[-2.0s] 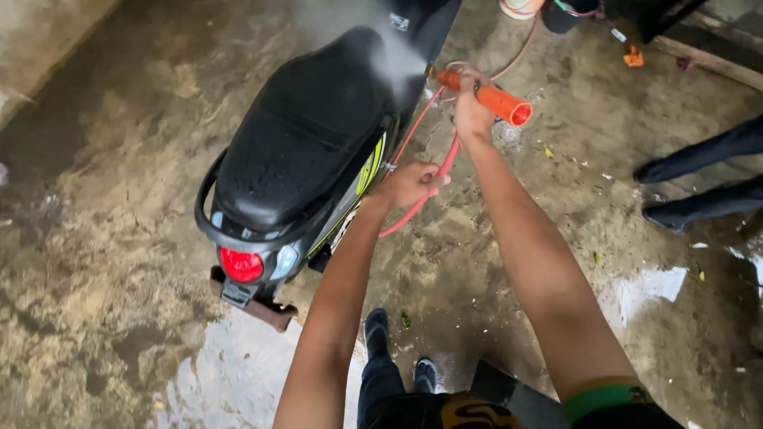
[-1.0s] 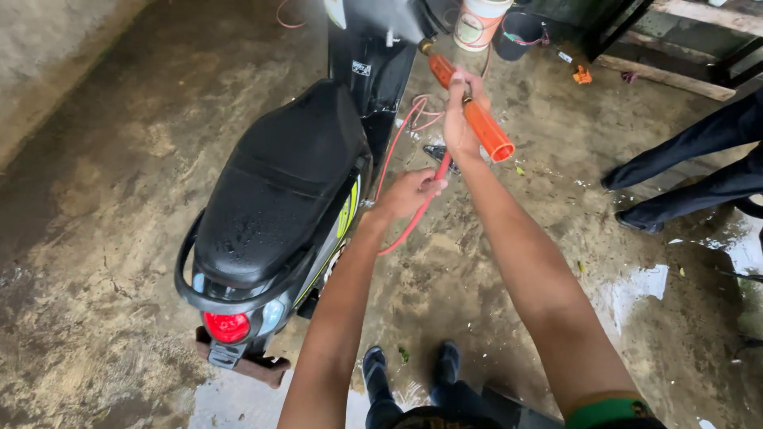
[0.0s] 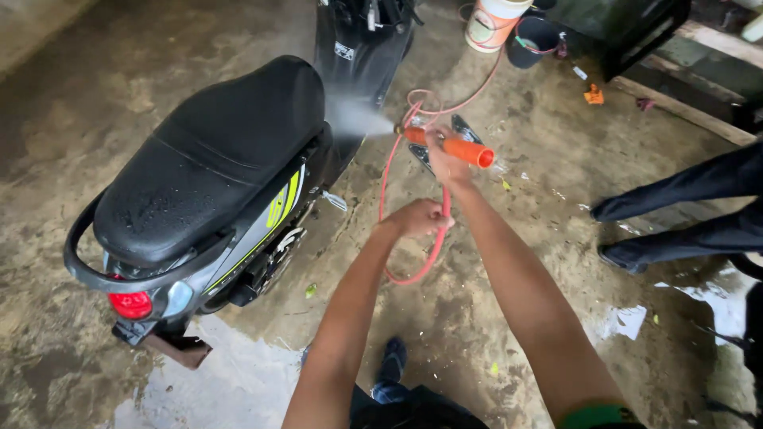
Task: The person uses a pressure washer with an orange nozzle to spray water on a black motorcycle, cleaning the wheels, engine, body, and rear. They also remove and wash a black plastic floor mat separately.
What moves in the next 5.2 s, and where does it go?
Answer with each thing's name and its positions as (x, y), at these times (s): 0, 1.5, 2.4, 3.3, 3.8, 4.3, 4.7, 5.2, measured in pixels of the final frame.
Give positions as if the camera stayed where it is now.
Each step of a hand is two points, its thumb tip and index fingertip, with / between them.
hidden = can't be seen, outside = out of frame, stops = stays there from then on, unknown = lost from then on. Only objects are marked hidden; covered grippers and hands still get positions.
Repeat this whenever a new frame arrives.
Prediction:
orange pressure washer spray gun: (447, 144) (441, 154) (425, 179) (400, 191) (379, 198) (370, 205) (369, 197) (368, 187)
red hose: (434, 253) (391, 229) (332, 233) (319, 247) (314, 253) (311, 258) (310, 258) (325, 251)
left hand: (449, 223)/(442, 226) (417, 199)/(416, 202) (409, 210)/(407, 209) (394, 225)/(391, 224) (372, 233)/(368, 230) (362, 240)/(358, 239) (359, 231)/(354, 229) (366, 222)/(358, 219)
right hand: (428, 130)/(428, 131) (429, 138)/(427, 142) (425, 171)/(419, 169) (399, 186)/(392, 185) (377, 192)/(371, 189) (370, 199)/(364, 195) (367, 189)/(360, 189) (364, 180)/(358, 182)

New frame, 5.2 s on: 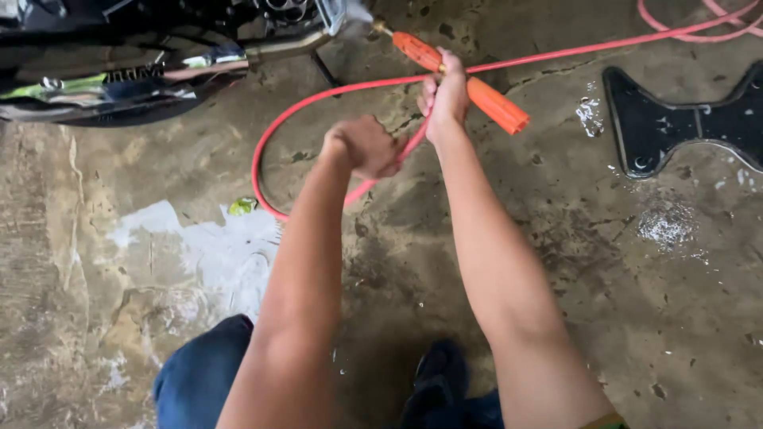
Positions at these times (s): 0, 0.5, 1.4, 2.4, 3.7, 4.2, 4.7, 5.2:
orange pressure washer spray gun: (455, 77) (404, 143) (340, 150) (313, 145) (318, 146) (314, 148) (319, 154) (326, 161)
red hose: (258, 161) (214, 166) (165, 159) (121, 168) (115, 174) (108, 174) (113, 170) (113, 166)
left hand: (396, 161)/(384, 142) (335, 214)/(332, 194) (266, 216)/(274, 192) (247, 210)/(265, 188) (250, 206)/(267, 205) (250, 210)/(257, 222) (254, 210)/(257, 223) (256, 208)/(259, 216)
right hand: (457, 51)/(440, 51) (406, 115)/(394, 108) (331, 123)/(330, 111) (301, 111)/(305, 100) (304, 118)/(307, 105) (299, 121)/(303, 108) (307, 122)/(310, 111) (322, 129)/(324, 114)

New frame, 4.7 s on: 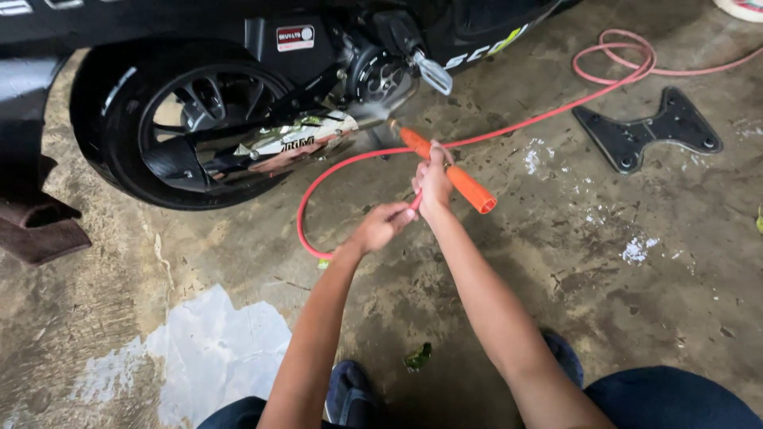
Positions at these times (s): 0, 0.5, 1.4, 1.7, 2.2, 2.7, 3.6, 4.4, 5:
orange pressure washer spray gun: (445, 167) (454, 169) (415, 136) (409, 126) (411, 120) (417, 119) (426, 127) (385, 104) (386, 104)
red hose: (303, 203) (300, 202) (313, 190) (315, 192) (315, 191) (314, 193) (314, 194) (320, 195) (309, 200)
left hand: (412, 212)/(410, 224) (413, 210)/(407, 220) (399, 192)/(397, 201) (390, 182)/(390, 189) (390, 176)/(393, 182) (395, 178)/(397, 185) (403, 186)/(403, 193) (387, 165)/(397, 175) (379, 167)/(388, 177)
right hand: (438, 145)/(434, 140) (454, 145)/(448, 138) (406, 111)/(405, 95) (394, 98)/(396, 81) (394, 92)/(396, 74) (402, 95)/(403, 79) (410, 105)/(407, 93) (360, 88)/(359, 85) (366, 89)/(363, 86)

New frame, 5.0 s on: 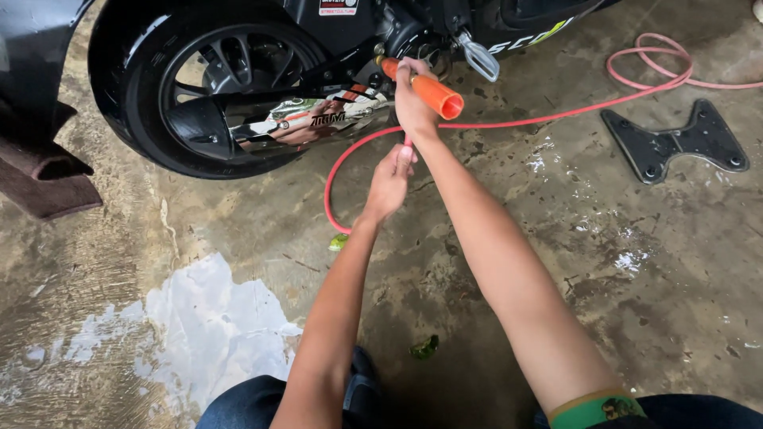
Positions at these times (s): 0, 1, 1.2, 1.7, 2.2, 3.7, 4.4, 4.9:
orange pressure washer spray gun: (421, 86) (442, 104) (442, 104) (461, 114) (581, 144) (664, 187) (610, 196) (495, 162)
red hose: (330, 179) (333, 176) (334, 177) (344, 167) (374, 159) (420, 151) (395, 176) (334, 188)
left hand: (407, 151)/(414, 163) (425, 167)/(425, 176) (426, 168)/(426, 175) (446, 176)/(441, 180) (534, 172)/(528, 176) (568, 232)/(570, 228) (511, 246)/(522, 236) (424, 237)/(424, 236)
right hand: (402, 67)/(399, 64) (425, 83)/(417, 76) (425, 83)/(417, 76) (445, 94)/(436, 87) (581, 122)/(570, 121) (665, 158)/(657, 146) (615, 169)/(610, 153) (482, 129)/(486, 124)

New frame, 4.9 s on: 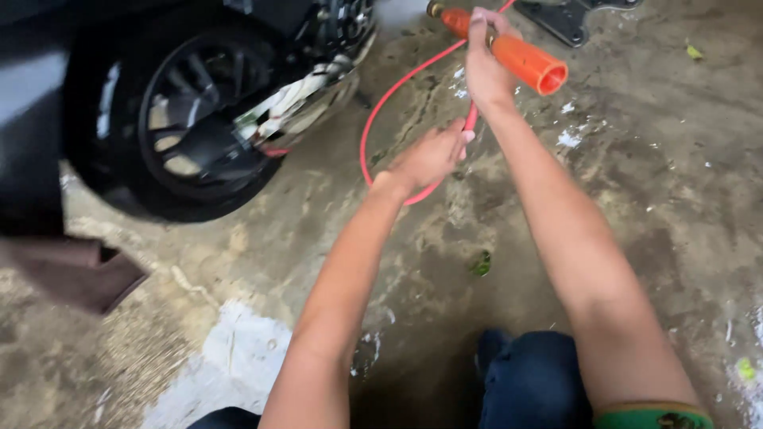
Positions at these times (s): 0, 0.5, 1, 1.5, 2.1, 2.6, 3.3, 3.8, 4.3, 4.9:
orange pressure washer spray gun: (498, 45) (308, 81) (237, 81) (242, 74) (252, 69) (263, 69) (280, 65) (251, 99) (237, 79) (249, 70)
red hose: (364, 143) (290, 157) (288, 200) (268, 176) (274, 177) (290, 173) (313, 180) stops
left hand: (466, 141)/(462, 144) (346, 170)/(340, 163) (273, 161)/(274, 154) (194, 101)/(185, 87) (197, 96)/(176, 76) (169, 88)/(152, 51) (145, 92)/(141, 35) (192, 108)/(199, 103) stops
right hand: (478, 19)/(475, 16) (274, 59)/(275, 53) (199, 61)/(202, 51) (206, 47)/(202, 37) (214, 44)/(215, 35) (226, 48)/(221, 38) (244, 46)/(239, 36) (221, 76)/(215, 60) (207, 63)/(199, 50) (214, 54)/(207, 44)

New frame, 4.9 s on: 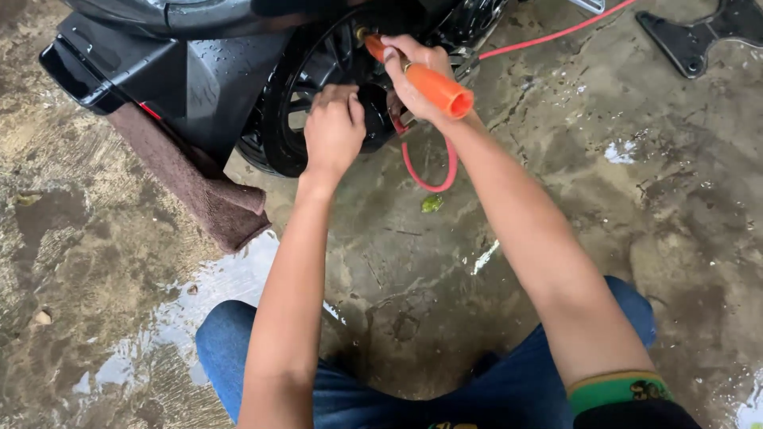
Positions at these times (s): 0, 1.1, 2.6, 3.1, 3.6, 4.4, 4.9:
orange pressure washer spray gun: (415, 74) (462, 63) (455, 74) (461, 77) (466, 94) (362, 103) (327, 99)
red hose: (436, 188) (451, 189) (443, 192) (442, 193) (450, 196) (505, 55) (458, 117)
left hand: (351, 100)/(354, 96) (457, 144)/(462, 127) (453, 150)/(457, 148) (453, 153)/(458, 149) (456, 164)/(463, 157) (385, 187)/(386, 158) (300, 138)/(297, 116)
right hand: (391, 54)/(384, 41) (440, 42)/(430, 33) (431, 52)/(417, 42) (438, 51)/(429, 39) (442, 65)/(439, 50) (364, 116)/(367, 78) (339, 94)/(339, 96)

